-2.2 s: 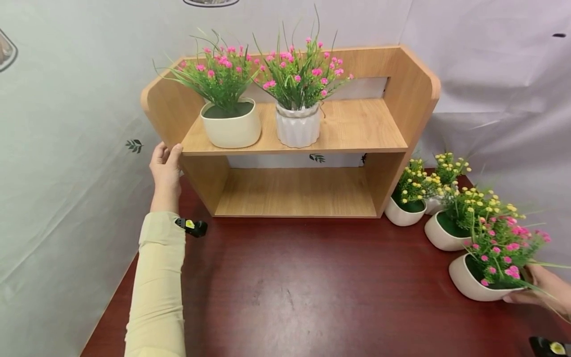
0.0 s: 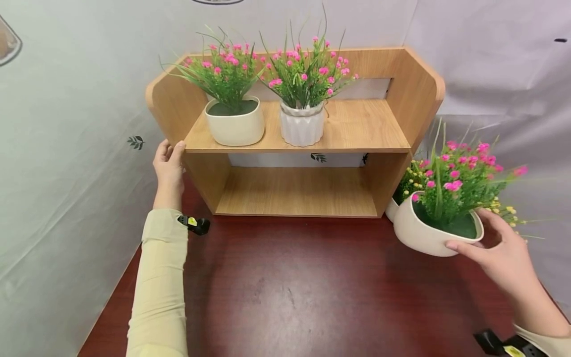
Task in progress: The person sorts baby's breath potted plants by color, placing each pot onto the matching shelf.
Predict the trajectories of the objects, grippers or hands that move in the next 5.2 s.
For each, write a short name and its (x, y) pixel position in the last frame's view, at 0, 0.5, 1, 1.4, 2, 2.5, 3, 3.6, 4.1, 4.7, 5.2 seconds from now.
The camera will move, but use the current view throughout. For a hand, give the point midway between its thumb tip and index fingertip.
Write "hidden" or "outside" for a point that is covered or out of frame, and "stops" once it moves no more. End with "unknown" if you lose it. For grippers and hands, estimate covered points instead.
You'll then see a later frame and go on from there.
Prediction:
pink flowers in oval cream pot: (444, 208) (434, 177) (425, 140) (410, 127) (371, 115) (363, 108) (356, 105) (351, 102) (352, 98) stops
right hand: (463, 223) (454, 195) (442, 158) (423, 140) (382, 126) (375, 119) (370, 114) (362, 109) (364, 107) (372, 110) (388, 132)

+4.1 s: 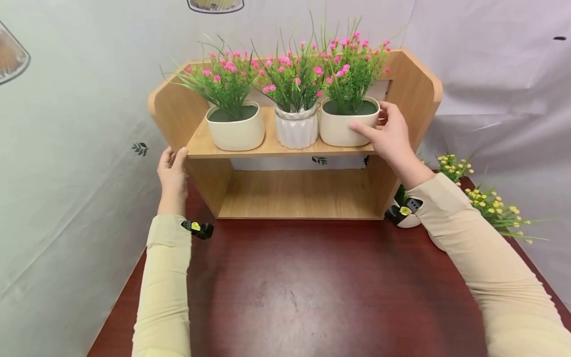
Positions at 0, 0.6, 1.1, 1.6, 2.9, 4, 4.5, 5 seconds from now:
yellow flowers in oval cream pot: (482, 212) (482, 212) (482, 212) (482, 212) (482, 212) (482, 212) (451, 222) (449, 223)
right hand: (362, 109) (369, 113) (386, 134) (408, 156) (485, 201) (489, 245) (478, 232) (478, 236)

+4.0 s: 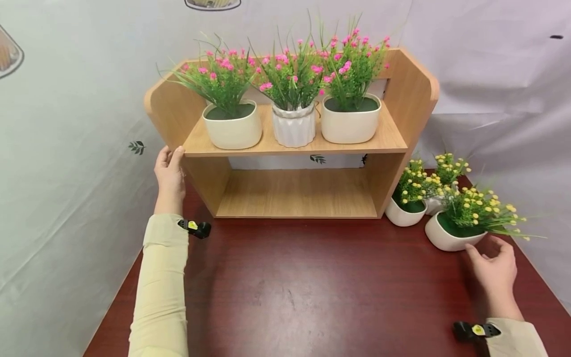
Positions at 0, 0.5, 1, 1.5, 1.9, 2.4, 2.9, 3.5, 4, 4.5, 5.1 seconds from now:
yellow flowers in oval cream pot: (459, 222) (451, 219) (449, 221) (446, 225) (443, 227) (433, 234) (418, 237) (398, 232) (381, 228) (348, 226) (326, 221)
right hand: (486, 243) (474, 231) (474, 234) (468, 236) (463, 246) (449, 253) (438, 257) (420, 256) (405, 253) (383, 242) (351, 231)

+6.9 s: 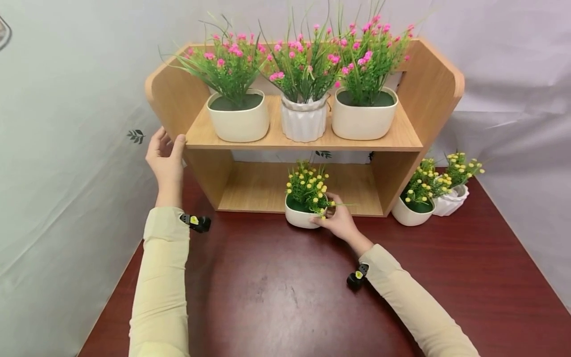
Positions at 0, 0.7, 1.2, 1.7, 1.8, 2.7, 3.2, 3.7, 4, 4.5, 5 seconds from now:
yellow flowers in oval cream pot: (306, 200) (298, 196) (286, 194) (273, 191) (271, 190) (258, 184) stops
right hand: (316, 207) (306, 203) (295, 201) (282, 199) (280, 198) (265, 194) (271, 194) (289, 206) (311, 213) (349, 210) (409, 206)

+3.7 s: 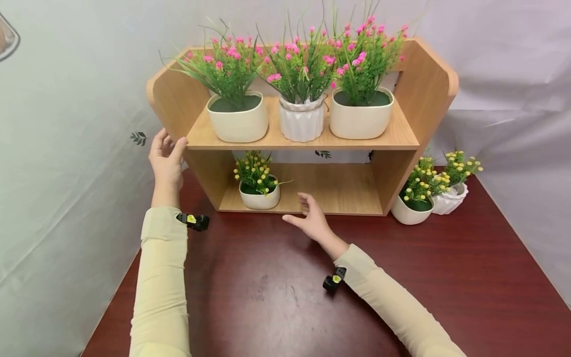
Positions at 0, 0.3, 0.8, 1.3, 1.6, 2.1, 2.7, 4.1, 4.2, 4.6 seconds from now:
yellow flowers in ribbed white pot: (451, 186) (451, 186) (451, 186) (451, 186) (451, 186) (451, 186) (454, 187) (459, 201) (460, 204) (465, 213)
right hand: (288, 205) (310, 212) (347, 209) (406, 204) (439, 201) (464, 199) (460, 192) (467, 204) (468, 207) (475, 219)

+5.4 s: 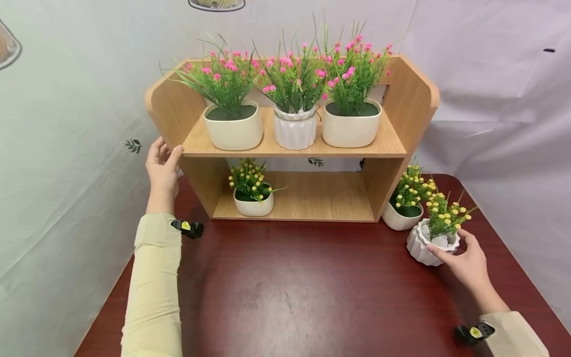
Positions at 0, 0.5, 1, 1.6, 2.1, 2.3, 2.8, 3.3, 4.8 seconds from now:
yellow flowers in ribbed white pot: (435, 234) (422, 237) (406, 236) (376, 227) (349, 218) (340, 215) (321, 204) (308, 201) (294, 191)
right hand: (447, 241) (429, 244) (412, 243) (381, 237) (353, 226) (344, 222) (325, 209) (310, 205) (297, 202)

